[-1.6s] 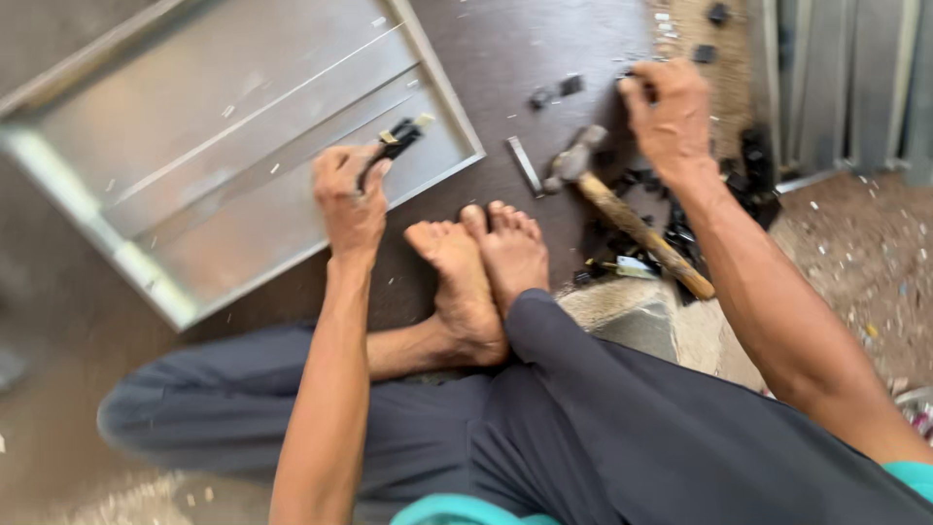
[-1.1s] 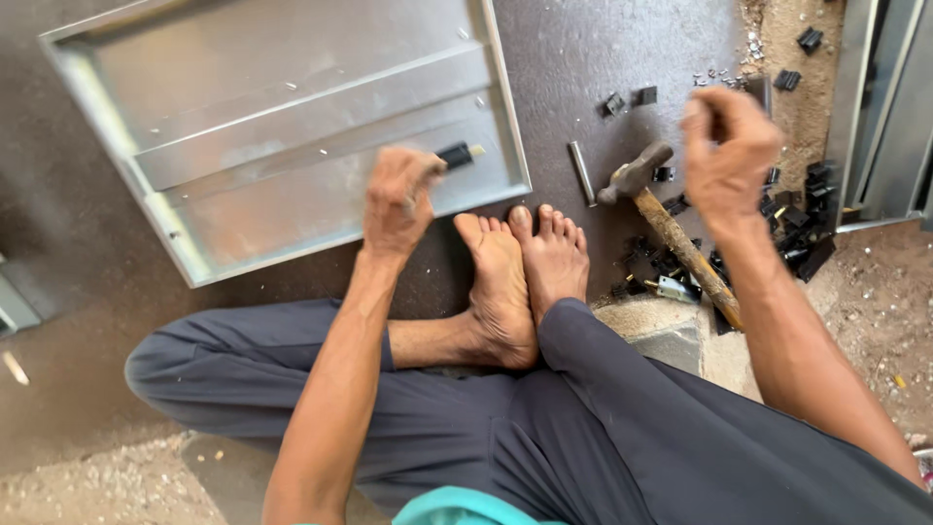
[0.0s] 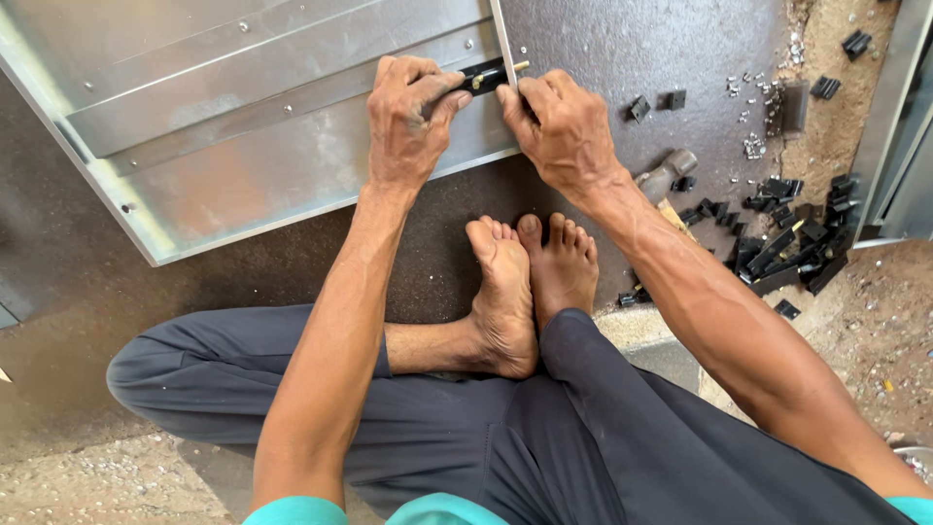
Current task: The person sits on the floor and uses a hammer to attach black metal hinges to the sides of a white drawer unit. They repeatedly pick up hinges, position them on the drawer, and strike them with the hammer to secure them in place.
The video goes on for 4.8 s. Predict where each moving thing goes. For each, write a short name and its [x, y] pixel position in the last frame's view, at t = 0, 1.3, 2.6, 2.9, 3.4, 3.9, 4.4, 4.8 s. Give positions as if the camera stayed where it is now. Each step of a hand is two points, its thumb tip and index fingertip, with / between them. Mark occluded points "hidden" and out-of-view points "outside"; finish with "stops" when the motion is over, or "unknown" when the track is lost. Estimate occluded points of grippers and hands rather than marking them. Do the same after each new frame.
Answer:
wooden-handled hammer: [674, 219] [599, 101] [673, 220] [655, 170] [622, 91] [637, 225] [694, 255] [670, 178]
black hinge with brass pin: [484, 76] [483, 103] [516, 120] stops
thin steel punch: [610, 200] [610, 200] outside [526, 10] [512, 43] [651, 284] stops
thick steel cylinder: [793, 106] [793, 106] [793, 106] [793, 106] [793, 106] [793, 106] [775, 42] [521, 30]
left hand: [470, 96]/[463, 76] [494, 70]/[483, 74] [648, 42]/[666, 5] [519, 34]/[527, 1] [508, 41]/[526, 13] [577, 120]/[595, 84] [744, 76]/[761, 55] [517, 35]/outside
right hand: [507, 94]/[524, 91] [611, 199]/[620, 210] [686, 295]/[680, 318] [678, 260]/[676, 284] [660, 216]/[663, 225] [668, 300]/[665, 316] [707, 328]/[698, 352] [688, 268]/[677, 299]

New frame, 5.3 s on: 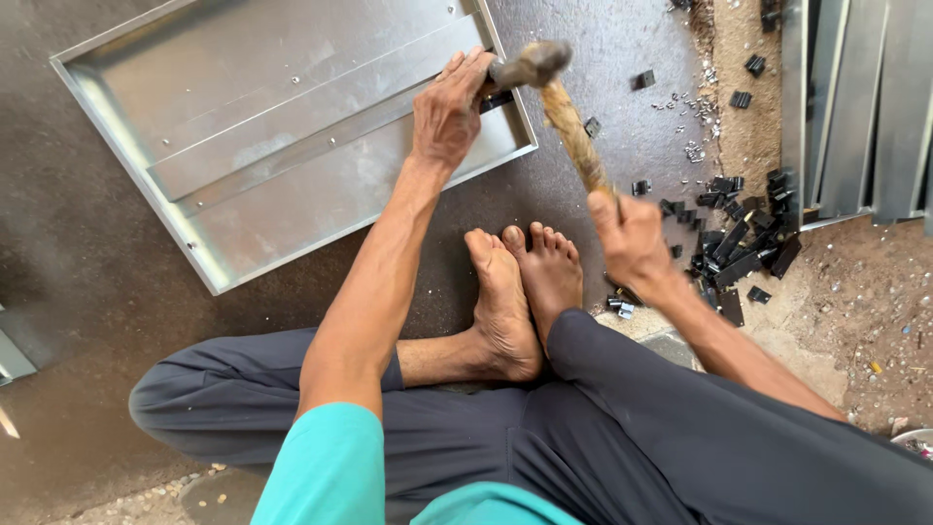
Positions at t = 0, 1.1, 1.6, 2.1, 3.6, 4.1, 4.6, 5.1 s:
shallow sheet-metal drawer tray: [296, 117] [341, 102] [305, 114] [315, 135] [300, 153] [299, 151] [301, 149] hidden
wooden-handled hammer: [571, 128] [649, 242] [649, 242] hidden [565, 155] [540, 165] [563, 153] [577, 158]
black hinge with brass pin: [494, 99] [507, 84] [475, 94] stops
thick steel cylinder: [490, 73] [564, 174] stops
left hand: [486, 81]/[491, 50] [483, 116]/[470, 93] [456, 186]/[435, 180] [453, 166]/[427, 156] [466, 191]/[452, 185] stops
right hand: [613, 194]/[611, 215] [688, 134]/[695, 125] [664, 123]/[668, 128] [530, 159]/[536, 143] [587, 221]/[592, 250] [575, 222]/[585, 245] [580, 219]/[588, 243] [582, 226]/[586, 242]

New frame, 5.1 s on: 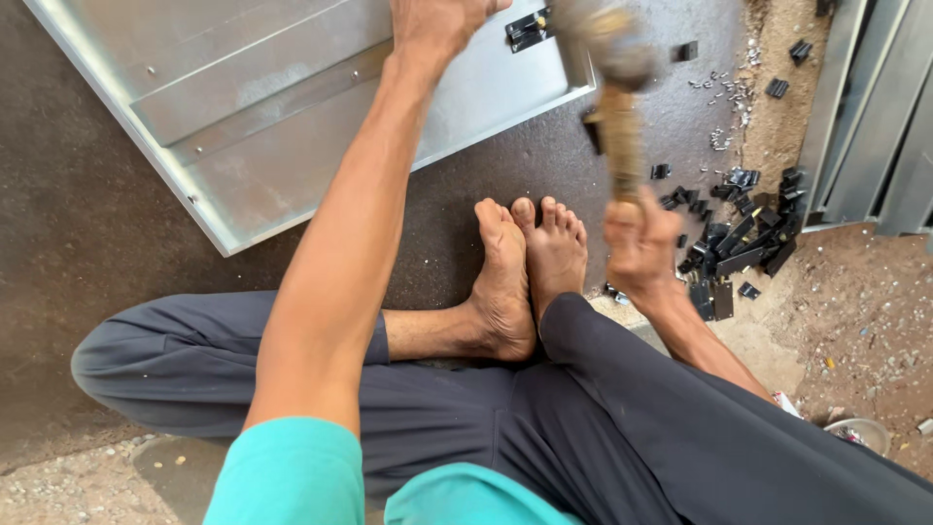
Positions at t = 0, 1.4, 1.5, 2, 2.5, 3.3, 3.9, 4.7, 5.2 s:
shallow sheet-metal drawer tray: hidden [316, 58] [338, 65] [305, 64] [302, 24] [300, 115] [323, 101] stops
wooden-handled hammer: [621, 131] [588, 136] [618, 163] [654, 85] [708, 125] stops
black hinge with brass pin: hidden hidden hidden hidden hidden [758, 254] [416, 183] [443, 191] [515, 31]
right hand: [617, 205]/[612, 223] [603, 201]/[602, 230] [625, 220]/[619, 250] [667, 160]/[690, 137] [579, 259]/[595, 211] [743, 267]/[774, 245] [708, 131]/[713, 124] [692, 132]/[685, 127] [631, 33]/[624, 20]

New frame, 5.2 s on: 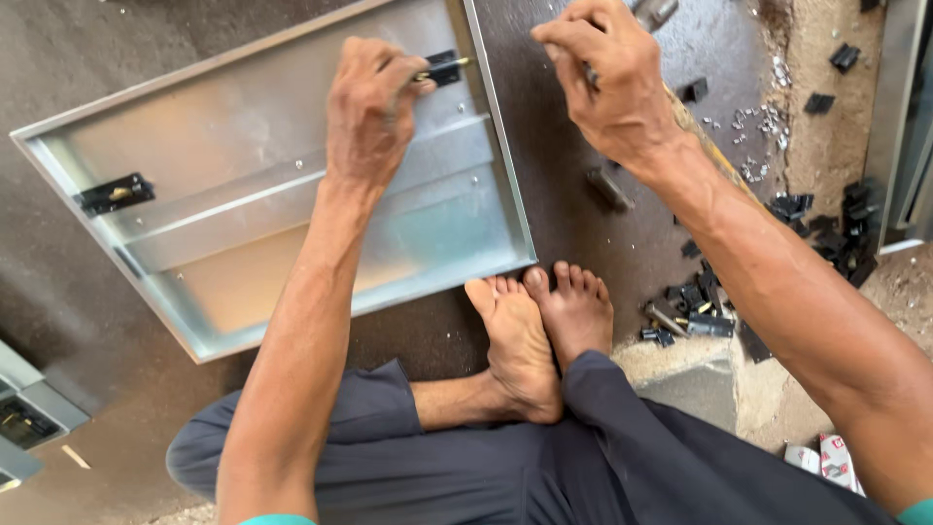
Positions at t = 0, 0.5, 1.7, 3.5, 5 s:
wooden-handled hammer: [697, 131] [697, 131] [571, 91] [652, 134] [663, 130]
black hinge with brass pin: [439, 69] [464, 33] [467, 44] [466, 59] [466, 59]
thin steel punch: [663, 319] [663, 319] [663, 319] [434, 1] [683, 153]
thick steel cylinder: [608, 188] [608, 188] [608, 188] [608, 188] outside
left hand: [422, 81]/[418, 65] [459, 69]/[440, 35] [458, 51]/[440, 44] outside [508, 36]/[504, 0]
right hand: [558, 42]/[543, 32] [505, 55]/[518, 50] [606, 180]/[611, 200] [679, 213]/[672, 252] [681, 209]/[687, 245]

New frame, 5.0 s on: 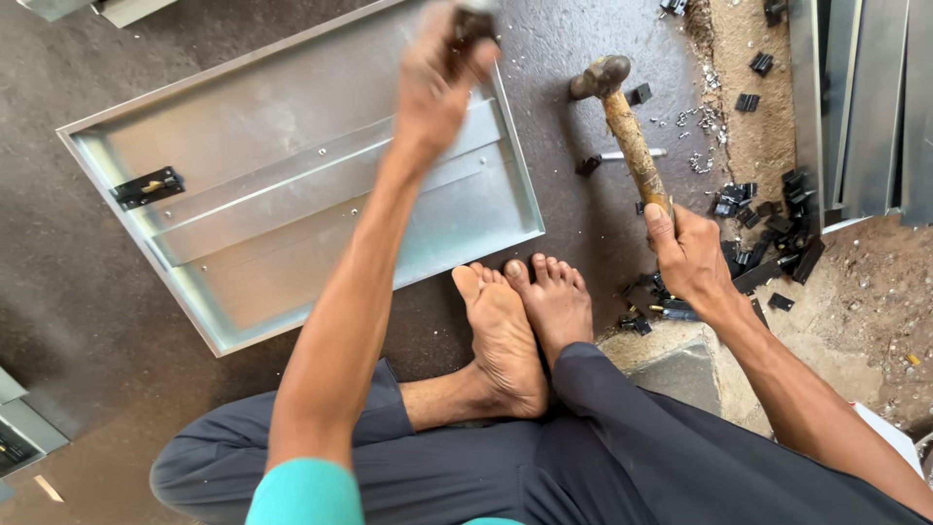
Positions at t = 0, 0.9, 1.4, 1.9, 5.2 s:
shallow sheet-metal drawer tray: [306, 175] [306, 175] [306, 175] [362, 181] hidden
wooden-handled hammer: [630, 139] [720, 59] [638, 214] [654, 241] [553, 112]
black hinge with brass pin: [470, 60] [470, 60] [468, 55] [466, 51] [414, 76]
thick steel cylinder: [472, 20] [475, 17] [531, 90] [651, 168] [651, 168]
left hand: [496, 57]/[491, 28] [478, 35]/outside [524, 103]/[531, 77] [441, 77]/[421, 66] unknown
right hand: [652, 207]/[659, 242] [705, 166]/[676, 186] [662, 263]/[683, 268] [703, 174]/[714, 162] [584, 196]/[592, 222]

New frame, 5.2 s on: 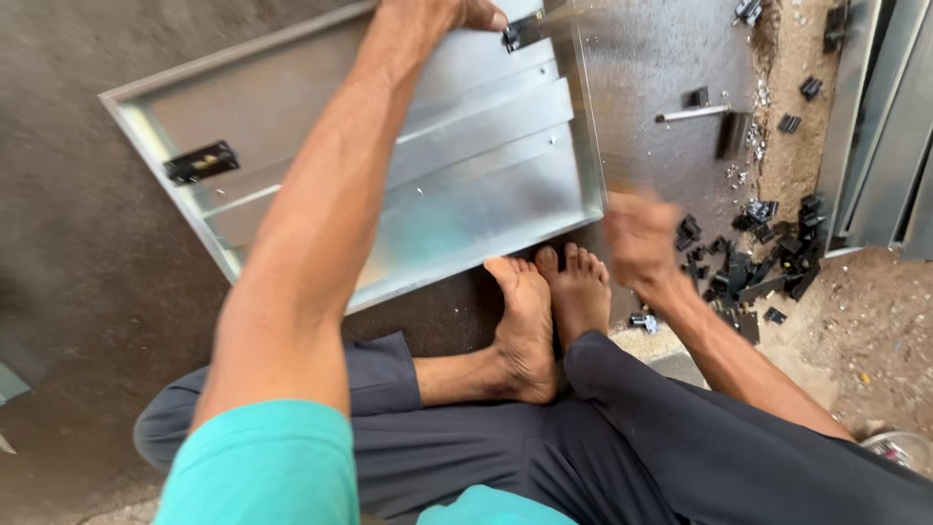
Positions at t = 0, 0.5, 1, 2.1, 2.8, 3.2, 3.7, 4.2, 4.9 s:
shallow sheet-metal drawer tray: hidden [382, 153] [357, 159] outside hidden hidden hidden hidden hidden
shallow sheet-metal drawer tray: hidden hidden hidden outside outside outside [308, 167] [308, 177] [308, 177]
wooden-handled hammer: [605, 109] [598, 157] [661, 232] hidden [646, 271] stops
black hinge with brass pin: hidden hidden hidden hidden hidden hidden hidden [682, 305] [413, 241]
right hand: [626, 194]/[623, 222] [630, 230]/[630, 258] [671, 285]/[692, 262] unknown

